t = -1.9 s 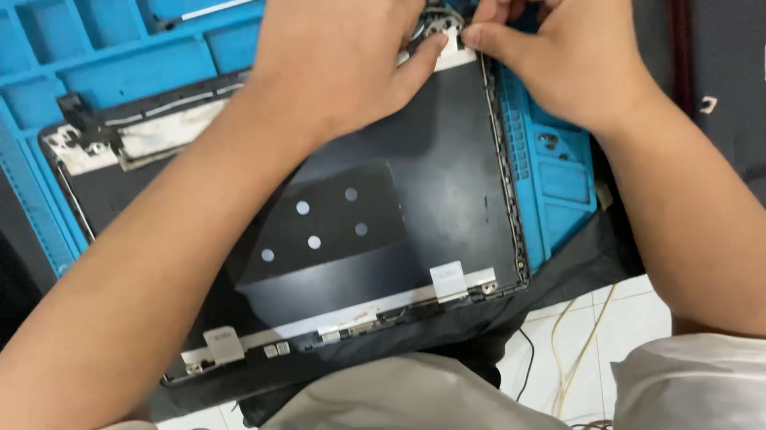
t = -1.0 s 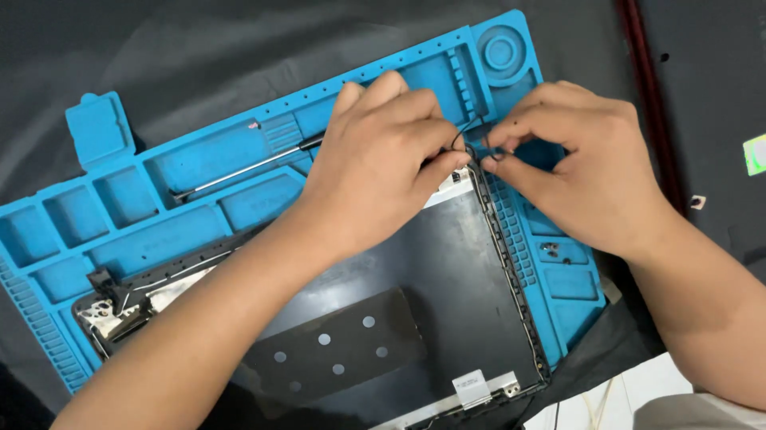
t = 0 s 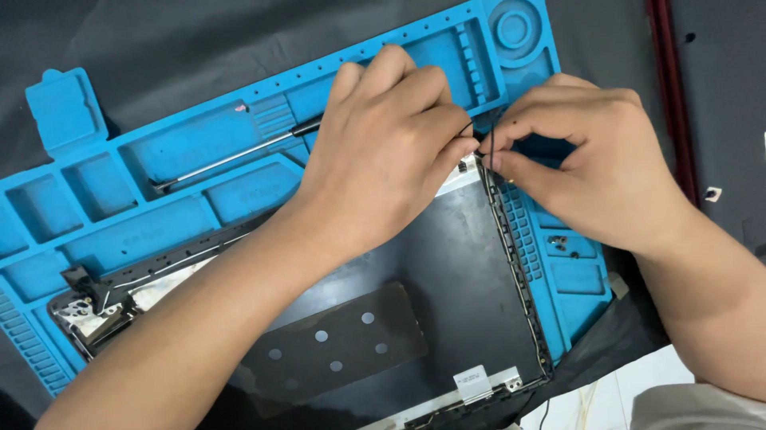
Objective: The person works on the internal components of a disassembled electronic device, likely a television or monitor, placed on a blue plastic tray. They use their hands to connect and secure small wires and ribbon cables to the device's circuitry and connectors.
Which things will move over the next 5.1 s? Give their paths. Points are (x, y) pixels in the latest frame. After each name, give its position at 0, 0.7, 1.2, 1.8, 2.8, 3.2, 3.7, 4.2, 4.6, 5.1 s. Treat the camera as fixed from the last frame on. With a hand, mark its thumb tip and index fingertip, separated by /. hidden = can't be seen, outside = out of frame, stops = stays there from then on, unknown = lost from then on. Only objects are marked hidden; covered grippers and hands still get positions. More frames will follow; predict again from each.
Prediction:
thin black antenna wire: (488, 122) (470, 118) (481, 138) (497, 136) (510, 133) (511, 124) (515, 125) (511, 136) (507, 117) (471, 127)
left hand: (472, 149)/(455, 142) (474, 150)/(455, 144) (465, 155)/(453, 153) (471, 159)/(462, 153) (457, 157)/(455, 152) (472, 160)/(459, 149) (460, 152)/(456, 147) (462, 157)/(457, 153) (466, 161)/(462, 147) (466, 144)/(461, 136)

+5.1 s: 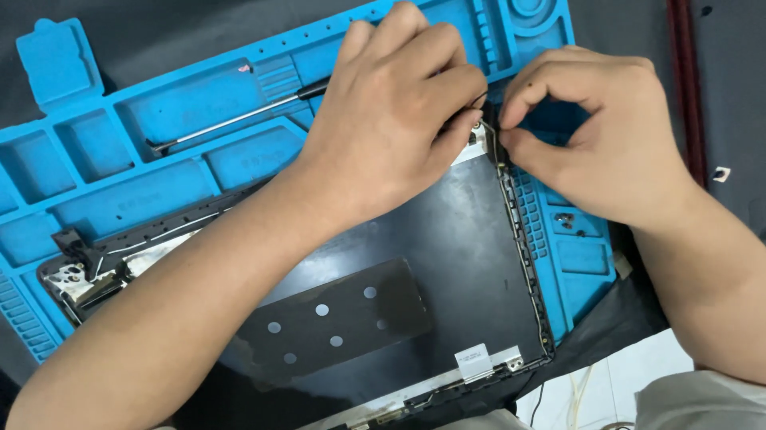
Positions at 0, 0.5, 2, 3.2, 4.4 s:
thin black antenna wire: (481, 98) (481, 106) (503, 112) (473, 99) hidden
left hand: (476, 115)/(472, 105) (465, 122)/(469, 106) (456, 134)/(488, 87) (460, 181)/(469, 148) (534, 201)/(576, 128)
right hand: (509, 135)/(514, 123) (506, 141)/(515, 122) (522, 142)/(504, 127) (527, 136)/(534, 105) (624, 138)/(647, 118)

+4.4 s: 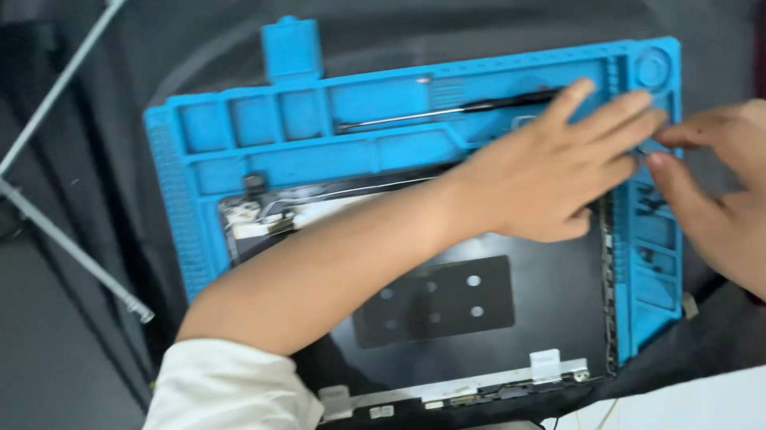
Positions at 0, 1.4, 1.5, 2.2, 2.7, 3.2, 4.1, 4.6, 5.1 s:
long screwdriver with black handle: (455, 110) (455, 110) (455, 110) (455, 110) (455, 110) (455, 110) (416, 102) (549, 99) (705, 96)
left hand: (579, 208)/(617, 149) (522, 201)/(530, 154) (519, 195)/(531, 151) (515, 154)/(517, 151) (513, 149)/(518, 146) (516, 139)/(516, 128) (605, 156)/(623, 119) (608, 136)/(626, 121) (529, 122)/(543, 105)
right hand: (659, 159)/(678, 144) (603, 118)/(610, 108) (601, 116)/(610, 108) (565, 157)/(571, 140) (556, 157)/(568, 140) (552, 154)/(564, 145) (418, 118)/(414, 90) (478, 34)/(474, 28) (722, 118)/(712, 91)

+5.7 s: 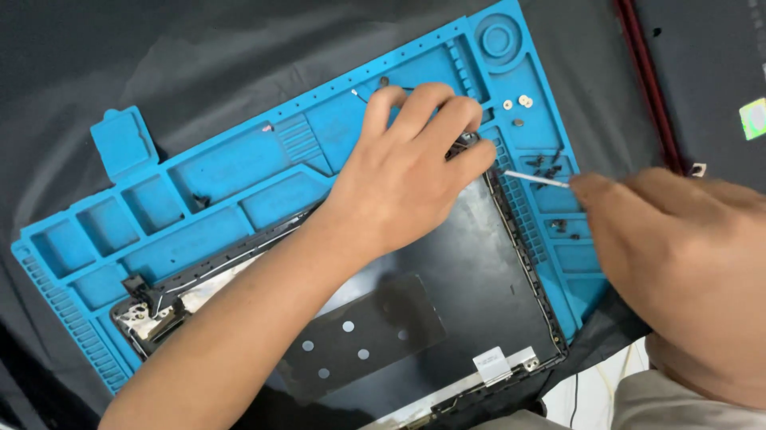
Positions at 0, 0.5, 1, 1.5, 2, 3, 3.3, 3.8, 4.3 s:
thin black antenna wire: (405, 88) (395, 86) (393, 84) (392, 86) (393, 85) (455, 135) (453, 136) (449, 137) (446, 138)
long screwdriver with black handle: (580, 188) (576, 224) (556, 228) (619, 143) (573, 106) (494, 43) stops
left hand: (459, 165)/(467, 162) (450, 175)/(455, 165) (450, 170)/(454, 166) (444, 174)/(458, 166) (446, 175)/(448, 172) (447, 152)/(447, 144) (441, 152)/(442, 140) (429, 147)/(432, 143) (427, 149)/(433, 147)
right hand: (602, 215)/(590, 191) (571, 242)/(556, 207) (554, 243)/(523, 188) (622, 174)/(605, 116) (562, 54)/(542, 37) (483, 161)/(462, 91) (471, 167)/(451, 108) (477, 147)/(456, 116) (464, 156)/(454, 114)

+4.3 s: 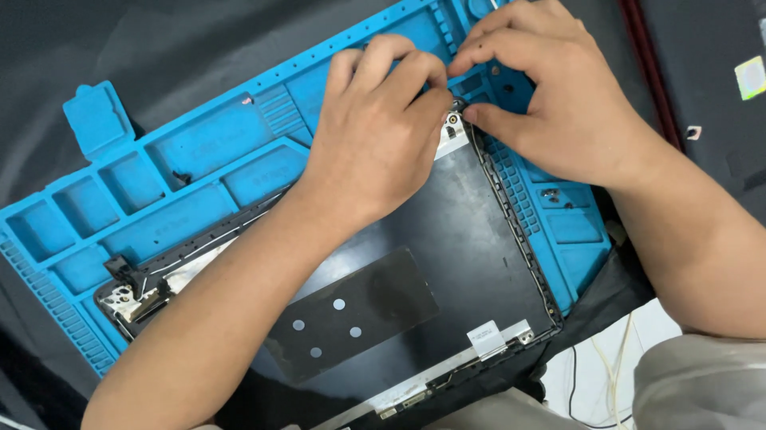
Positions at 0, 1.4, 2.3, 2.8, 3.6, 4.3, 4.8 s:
thin black antenna wire: (452, 103) (424, 49) (425, 63) (443, 73) (432, 60) (438, 62) (430, 63)
left hand: (434, 116)/(439, 112) (413, 119)/(421, 115) (418, 115)/(425, 108) (422, 110)/(444, 94) (430, 113)/(445, 108) (432, 121)/(441, 112) (427, 116)/(433, 109)
right hand: (471, 122)/(460, 76) (486, 100)/(474, 76) (475, 107)/(470, 59) (473, 107)/(471, 76) (474, 123)/(470, 104) (483, 129)/(481, 108) (482, 131)/(480, 107)

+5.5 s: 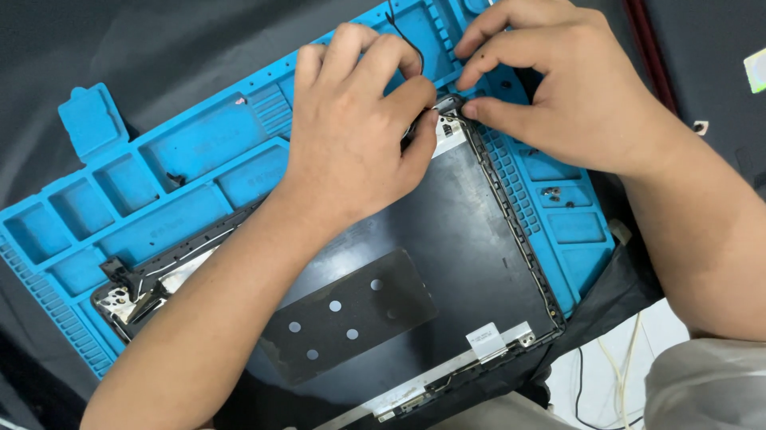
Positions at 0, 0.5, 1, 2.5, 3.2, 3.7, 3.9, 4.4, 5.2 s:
thin black antenna wire: (420, 57) (430, 62) (429, 61) (437, 41) (447, 106) (426, 111) (415, 113) (432, 131) (407, 71)
left hand: (422, 114)/(424, 106) (431, 116)/(429, 102) (429, 122)/(416, 121) (418, 104)/(442, 64) (427, 96)/(449, 64) (432, 103)/(414, 49) (375, 71)/(385, 34) (419, 110)/(437, 100) (406, 116)/(400, 105)
right hand: (474, 117)/(470, 83) (471, 123)/(467, 83) (468, 124)/(467, 93) (465, 115)/(466, 99) (464, 122)/(462, 102) (467, 121)/(466, 113) (470, 122)/(468, 114) (476, 126)/(474, 115) (472, 118)/(470, 110)

